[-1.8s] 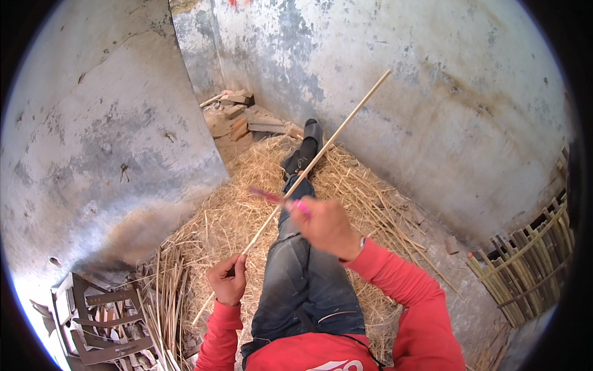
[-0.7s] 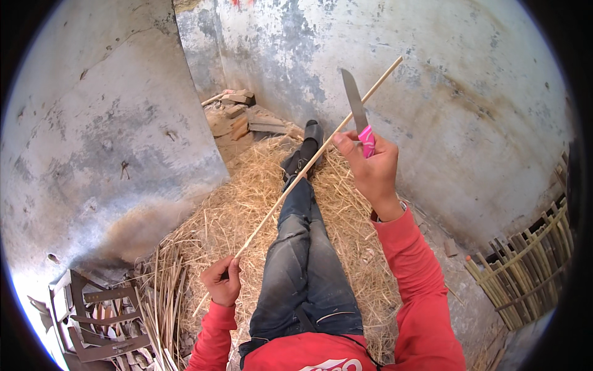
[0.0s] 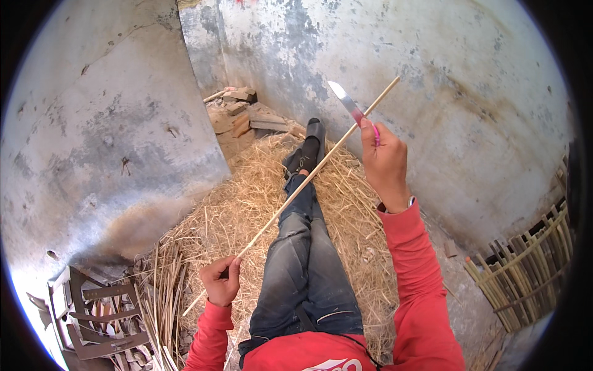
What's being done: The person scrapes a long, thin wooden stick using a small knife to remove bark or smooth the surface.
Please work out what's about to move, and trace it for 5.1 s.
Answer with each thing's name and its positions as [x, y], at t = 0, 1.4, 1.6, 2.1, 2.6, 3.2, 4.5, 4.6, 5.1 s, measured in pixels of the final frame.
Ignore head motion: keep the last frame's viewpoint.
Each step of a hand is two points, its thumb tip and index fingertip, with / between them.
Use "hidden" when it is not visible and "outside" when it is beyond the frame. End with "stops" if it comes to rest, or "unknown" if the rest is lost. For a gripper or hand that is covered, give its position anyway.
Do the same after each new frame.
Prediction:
small knife with pink handle: [357, 113] [285, 195] [305, 178] [300, 185] [308, 174] [267, 225] [305, 165] [275, 203] [312, 162]
long thin wooden stick: [292, 198] [298, 184] [295, 186] [293, 194] [292, 200] [269, 216] [285, 195] [282, 203] [290, 194]
left hand: [238, 259]/[238, 260] [260, 242]/[261, 243] [261, 244]/[262, 244] [265, 242]/[266, 242] [265, 241]/[265, 242] [257, 238]/[254, 236] [259, 239]/[258, 240] [258, 241]/[257, 241] [264, 241]/[269, 246]
right hand: [364, 123]/[368, 138] [293, 205]/[304, 214] [309, 186]/[317, 199] [308, 193]/[317, 208] [317, 186]/[316, 201] [273, 232]/[284, 235] [309, 181]/[316, 194] [291, 203]/[302, 213] [322, 174]/[326, 190]

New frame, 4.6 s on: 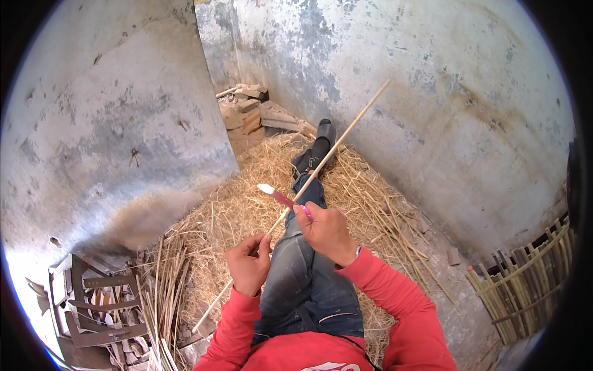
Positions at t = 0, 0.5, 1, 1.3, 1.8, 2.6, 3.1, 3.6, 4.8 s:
small knife with pink handle: [286, 201] [326, 163] [292, 206] [303, 193] [316, 171] [327, 160] [361, 130] [386, 121] hidden
long thin wooden stick: [293, 202] [302, 193] [295, 200] [295, 197] [297, 197] [304, 201] [302, 220] [292, 235] [280, 228]
left hand: [267, 238]/[266, 239] [273, 239]/[278, 244] [272, 240]/[278, 249] [272, 241]/[280, 252] [271, 240]/[279, 254] [272, 252]/[281, 266] [259, 270]/[267, 283] [259, 278]/[265, 279] [245, 264]/[244, 259]
right hand: [303, 203]/[313, 213] [336, 175]/[338, 191] [304, 210]/[313, 220] [308, 204]/[317, 212] [319, 180]/[327, 189] [316, 183]/[322, 188] [344, 149]/[338, 157] [369, 137]/[363, 147] [382, 153]/[383, 165]

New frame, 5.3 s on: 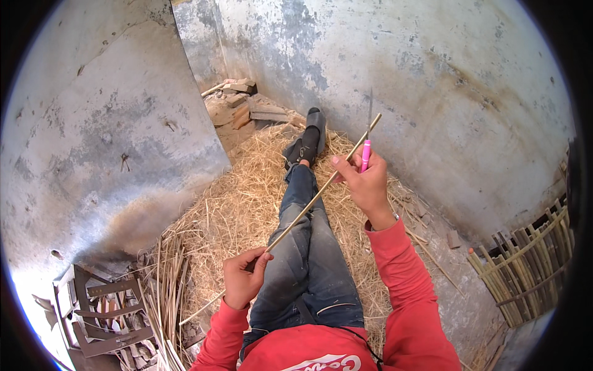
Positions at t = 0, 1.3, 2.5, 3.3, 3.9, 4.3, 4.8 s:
small knife with pink handle: [368, 137] [397, 277] [394, 219] [390, 177] [372, 150] [294, 237] [315, 241]
long flat wooden stick: hidden hidden [94, 236] [288, 210] [317, 199] [301, 205] [307, 222]
left hand: [266, 255]/[267, 251] [188, 284]/[172, 285] [74, 218]/[69, 207] [202, 248]/[213, 245] [275, 249]/[283, 251] [279, 241]/[290, 243] [282, 262]/[294, 267]
right hand: [337, 154]/[354, 167] [384, 284]/[392, 283] [385, 226]/[390, 226] [360, 180]/[369, 194] [338, 160]/[355, 179] [299, 244]/[313, 250] [315, 250]/[328, 256]

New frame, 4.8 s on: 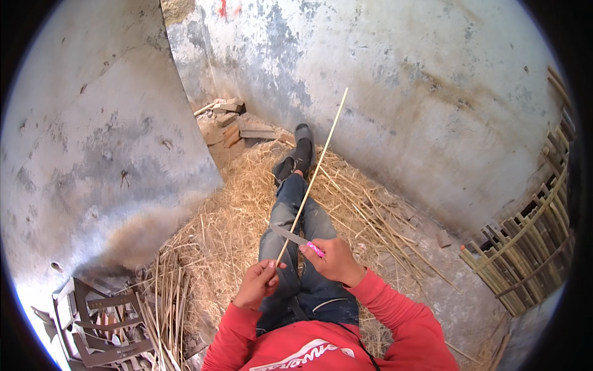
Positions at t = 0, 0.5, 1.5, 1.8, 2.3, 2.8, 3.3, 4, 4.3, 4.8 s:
small knife with pink handle: [301, 241] [308, 257] [310, 254] [300, 252] [301, 245] [306, 246] [311, 234] [305, 222] [302, 214] [298, 223]
long flat wooden stick: [294, 225] [292, 249] [304, 261] [295, 259] [298, 263] [305, 259] [304, 239] [296, 200] [294, 190] [304, 212]
left hand: [273, 262]/[284, 267] [275, 280]/[285, 283] [293, 303]/[298, 300] [284, 301]/[291, 299] [289, 300]/[294, 297] [290, 300]/[297, 298] [284, 284]/[294, 281] [280, 239]/[292, 243] [280, 230]/[291, 234] [294, 232]/[299, 237]
right hand: [302, 249]/[314, 255] [310, 264]/[318, 271] [300, 263]/[309, 268] [291, 261]/[300, 265] [291, 256]/[303, 262] [300, 255]/[311, 261] [301, 240]/[300, 244] [321, 224]/[328, 239] [307, 223]/[327, 228] [302, 227]/[321, 234]

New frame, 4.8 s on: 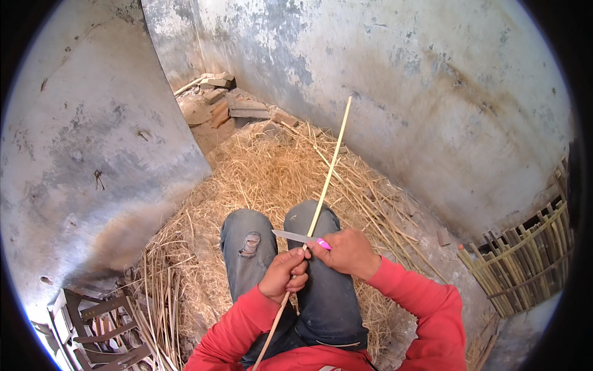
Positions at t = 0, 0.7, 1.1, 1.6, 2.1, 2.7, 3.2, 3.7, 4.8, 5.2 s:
small knife with pink handle: [305, 239] [306, 236] [306, 234] [320, 158] [335, 45] [289, 90] [248, 162] hidden [328, 161] [304, 236]
long flat wooden stick: [312, 227] [300, 248] [304, 240] [309, 253] [279, 120] [271, 113] [254, 141] [254, 160] [322, 209] [308, 228]
left hand: [301, 251]/[307, 258] [283, 277]/[290, 284] [290, 264]/[297, 270] [278, 299]/[283, 308] [262, 170]/[275, 194] [259, 164]/[266, 151] [244, 174]/[248, 158] [241, 196]/[246, 176] [309, 239]/[323, 245] [300, 245]/[312, 253]
right hand: [311, 246]/[331, 250] [372, 152]/[376, 171] [310, 242]/[327, 246] [363, 130]/[365, 149] [292, 74]/[315, 68] [288, 104]/[292, 119] [253, 166]/[269, 175] [286, 100]/[292, 116] [328, 169]/[333, 184] [310, 245]/[329, 250]

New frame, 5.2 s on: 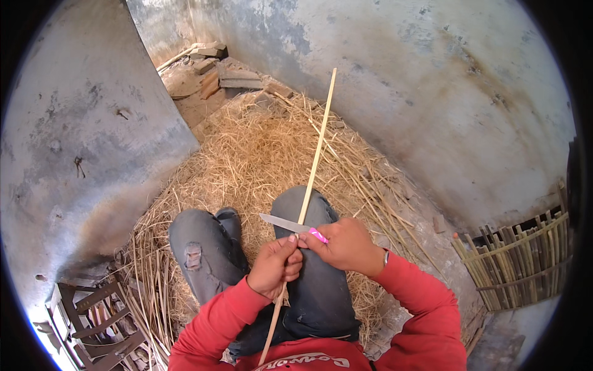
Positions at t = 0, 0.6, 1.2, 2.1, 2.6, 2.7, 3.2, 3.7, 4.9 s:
small knife with pink handle: [297, 227] [298, 228] [298, 233] [298, 241] [371, 175] [386, 166] [306, 241] [296, 252] hidden
long flat wooden stick: [302, 218] [294, 243] [282, 257] [300, 246] [284, 280] [286, 280] [307, 241] [301, 252] [286, 256]
left hand: [293, 237]/[306, 246] [282, 263]/[288, 275] [260, 291]/[268, 303] [289, 256]/[291, 270] [251, 323]/[251, 335] [246, 330]/[246, 342] [296, 254]/[297, 266] [292, 260]/[296, 273] [267, 288]/[271, 300]
right hand: [304, 239]/[325, 243] [304, 241]/[327, 243] [370, 120]/[373, 141] [303, 252]/[327, 254] [364, 172]/[373, 189] [377, 160]/[384, 178] [312, 245]/[334, 253] [303, 260]/[329, 259] [388, 136]/[389, 156]

